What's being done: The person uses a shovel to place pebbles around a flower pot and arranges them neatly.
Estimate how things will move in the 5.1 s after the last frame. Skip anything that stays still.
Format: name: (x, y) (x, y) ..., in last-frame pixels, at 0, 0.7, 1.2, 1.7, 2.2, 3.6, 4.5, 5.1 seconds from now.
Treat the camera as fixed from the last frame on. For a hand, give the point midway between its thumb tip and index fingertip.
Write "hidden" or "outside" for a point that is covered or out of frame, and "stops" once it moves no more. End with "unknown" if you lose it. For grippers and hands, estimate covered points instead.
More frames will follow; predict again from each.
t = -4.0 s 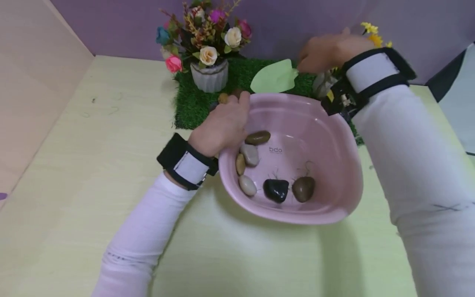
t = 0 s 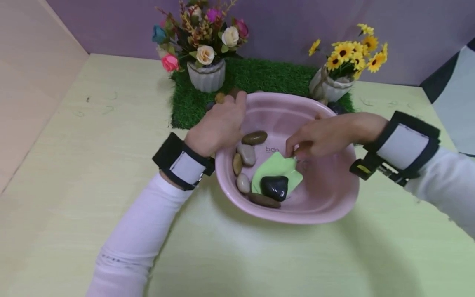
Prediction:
light green shovel: (278, 172) (279, 163) (274, 170) (274, 170) (279, 147) (270, 173) (279, 165) (289, 136)
glossy black pebble: (274, 187) (274, 175) (271, 178) (269, 182) (265, 188) (254, 181) (282, 165) (294, 134)
round brown pebble: (263, 200) (260, 195) (256, 195) hidden hidden hidden (262, 173) (271, 141)
right hand: (292, 159) (296, 153) (291, 159) (291, 155) (299, 131) (287, 161) (302, 153) (312, 123)

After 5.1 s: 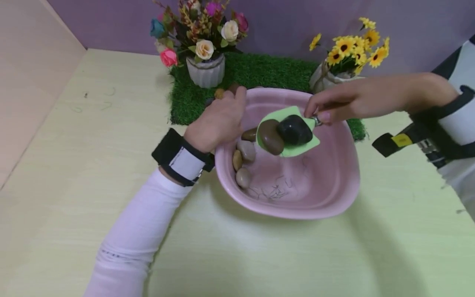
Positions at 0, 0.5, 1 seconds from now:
light green shovel: (289, 132) (285, 101) (263, 75)
glossy black pebble: (294, 130) (289, 98) (266, 69)
round brown pebble: (271, 137) (263, 102) (240, 71)
right hand: (312, 119) (312, 91) (296, 67)

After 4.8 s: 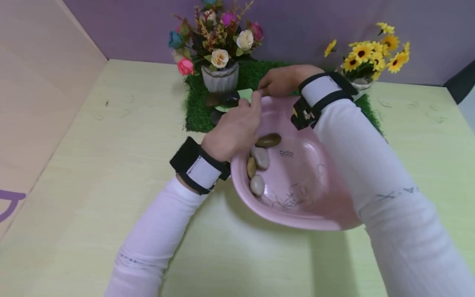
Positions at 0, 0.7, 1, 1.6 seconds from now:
light green shovel: (240, 97) (240, 98) (261, 84) (297, 79)
glossy black pebble: (230, 99) (221, 98) stops
right hand: (258, 93) (266, 94) (288, 83) (330, 73)

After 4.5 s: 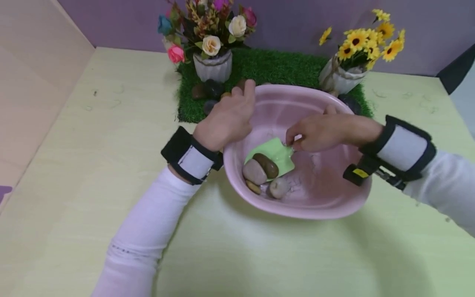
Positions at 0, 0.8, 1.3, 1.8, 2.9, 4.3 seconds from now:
light green shovel: (272, 158) (285, 171) (288, 164) (291, 158) (301, 92) (266, 68)
elongated brown pebble: (266, 165) (283, 171) (292, 161) (296, 154) (310, 88) (271, 64)
light gray pebble: (255, 172) (266, 179) (273, 173) (278, 165) (288, 94) (252, 63)
off-white oval pebble: (279, 187) hidden hidden hidden (272, 179) (272, 179)
right hand: (288, 148) (306, 158) (313, 149) (315, 140) (329, 84) (291, 68)

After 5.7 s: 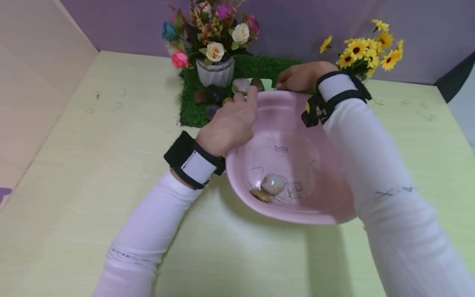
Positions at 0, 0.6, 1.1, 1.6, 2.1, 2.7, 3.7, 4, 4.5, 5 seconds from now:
light green shovel: (260, 85) (257, 85) (256, 83) (256, 82) (257, 81) (261, 72) (308, 34) (308, 116) (295, 158) (290, 164)
elongated brown pebble: (257, 84) (252, 84) (250, 84) (248, 83) stops
right hand: (276, 87) (273, 86) (271, 81) (272, 81) (273, 78) (285, 69) (364, 34) (355, 111) (328, 147) (321, 154)

